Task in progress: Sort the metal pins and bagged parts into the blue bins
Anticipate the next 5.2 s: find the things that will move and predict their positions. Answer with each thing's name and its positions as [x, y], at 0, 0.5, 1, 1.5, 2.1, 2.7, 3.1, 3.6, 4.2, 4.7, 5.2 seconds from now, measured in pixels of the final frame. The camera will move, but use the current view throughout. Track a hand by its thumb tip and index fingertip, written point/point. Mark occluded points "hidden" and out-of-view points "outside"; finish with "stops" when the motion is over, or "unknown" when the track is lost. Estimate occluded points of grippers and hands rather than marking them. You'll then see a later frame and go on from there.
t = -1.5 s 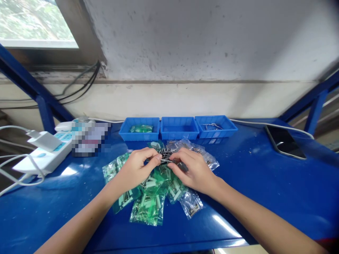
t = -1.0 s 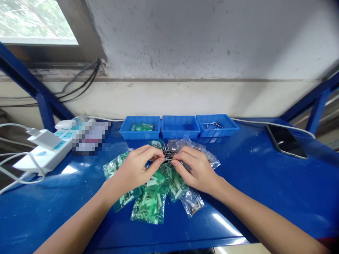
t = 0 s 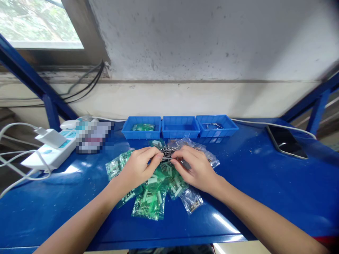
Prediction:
silver metal pin: [167, 158] [168, 158] [168, 158] [209, 123] hidden hidden hidden hidden hidden hidden hidden
silver metal pin: hidden hidden hidden hidden hidden [167, 162] [165, 163] [165, 162] [167, 155] stops
left hand: [159, 154]/[158, 162] [160, 155]/[160, 161] [160, 156]/[161, 161] [151, 161]/[152, 160] [151, 163]/[150, 163] [162, 163]/[165, 163] [161, 164]/[162, 164] [162, 163]/[164, 164] [164, 157]/[166, 153] [163, 155]/[166, 153] [161, 154]/[163, 157]
right hand: [174, 161]/[172, 159] [174, 163]/[172, 158] [174, 164]/[172, 157] [214, 122]/[225, 112] [179, 151]/[176, 144] [172, 162]/[170, 163] [170, 163]/[169, 166] [171, 163]/[169, 165] [176, 158]/[172, 158] [176, 157]/[173, 157] [175, 158]/[173, 155]

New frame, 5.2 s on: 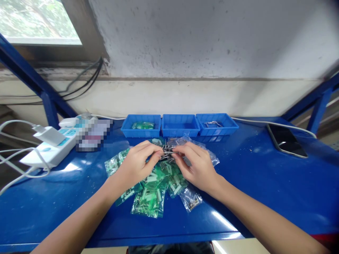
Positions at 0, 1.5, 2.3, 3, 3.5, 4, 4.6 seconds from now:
silver metal pin: [168, 152] [168, 156] [168, 156] [170, 154] [168, 156] [208, 123] hidden
left hand: [160, 152]/[162, 155] [162, 153]/[161, 163] [163, 153]/[164, 157] [164, 154]/[166, 153] [162, 151]/[160, 165] [156, 151]/[156, 151] [153, 152]/[155, 154]
right hand: [175, 156]/[172, 153] [174, 157]/[172, 158] [174, 157]/[172, 158] [176, 157]/[174, 156] [173, 161]/[173, 159] [213, 124]/[229, 113] [179, 150]/[180, 137]

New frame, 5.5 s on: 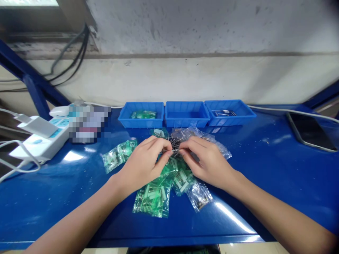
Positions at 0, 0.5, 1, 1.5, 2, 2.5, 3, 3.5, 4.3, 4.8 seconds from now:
silver metal pin: [176, 151] [175, 147] [176, 150] [175, 150] [175, 149] [177, 149] [219, 110] hidden hidden hidden
left hand: [169, 152]/[170, 153] [169, 151]/[171, 145] [168, 149]/[169, 149] [167, 147]/[166, 155] [167, 147]/[166, 157] [167, 148]/[171, 156] [161, 152]/[162, 152] [169, 150]/[175, 149] [168, 148]/[170, 152] [167, 148]/[170, 151]
right hand: [183, 152]/[179, 153] [183, 151]/[181, 152] [184, 152]/[181, 153] [185, 153]/[181, 152] [184, 153]/[181, 151] [185, 153]/[182, 153] [208, 126]/[218, 104] [183, 153]/[181, 149] stops

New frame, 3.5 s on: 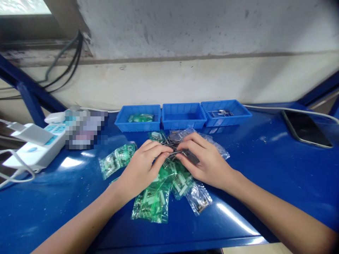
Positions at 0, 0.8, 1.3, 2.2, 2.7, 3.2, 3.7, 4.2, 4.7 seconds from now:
silver metal pin: [176, 152] [174, 152] [174, 152] [175, 153] [175, 152] [175, 149] [216, 115] hidden hidden
left hand: [167, 153]/[173, 152] [166, 152]/[168, 155] [165, 152]/[168, 155] [165, 155]/[168, 153] [166, 155]/[169, 153] [165, 152]/[168, 154] [158, 156]/[158, 159] [164, 152]/[168, 155] [168, 155]/[169, 153]
right hand: [181, 156]/[178, 152] [181, 156]/[177, 153] [181, 156]/[178, 151] [183, 155]/[180, 157] [183, 156]/[181, 156] [185, 149]/[184, 150] [219, 117]/[233, 100] [177, 160]/[171, 155] [182, 154]/[178, 154]

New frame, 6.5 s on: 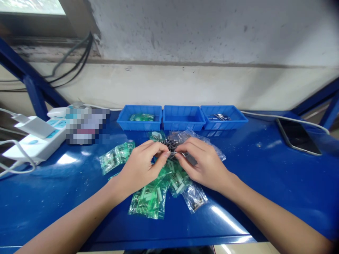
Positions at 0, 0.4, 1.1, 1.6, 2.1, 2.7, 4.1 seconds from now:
silver metal pin: [173, 153] [172, 154] [172, 152] [174, 151] [214, 118] hidden hidden
left hand: [166, 153]/[168, 155] [167, 153]/[164, 164] [165, 149]/[165, 154] [166, 151]/[167, 152] [161, 150]/[164, 149] [168, 160]/[169, 156] [170, 156]/[171, 157]
right hand: [179, 156]/[176, 154] [179, 155]/[175, 153] [179, 156]/[176, 151] [183, 151]/[180, 153] [221, 125]/[218, 128] [181, 149]/[178, 150] [175, 160]/[176, 159]

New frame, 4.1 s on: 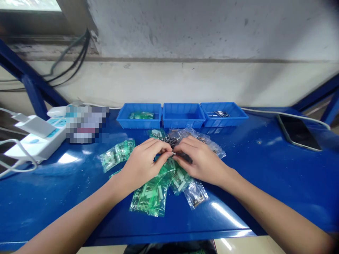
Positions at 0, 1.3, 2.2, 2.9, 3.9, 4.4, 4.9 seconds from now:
left hand: [170, 153]/[171, 154] [166, 150]/[168, 146] [165, 148]/[165, 157] [164, 147]/[165, 153] [166, 148]/[168, 149] [164, 148]/[165, 154] [160, 150]/[168, 147]
right hand: [175, 158]/[175, 156] [182, 152]/[180, 153] [181, 153]/[182, 155] [180, 153]/[177, 152] [181, 151]/[179, 151] [179, 154]/[178, 154] [245, 109]/[256, 103]

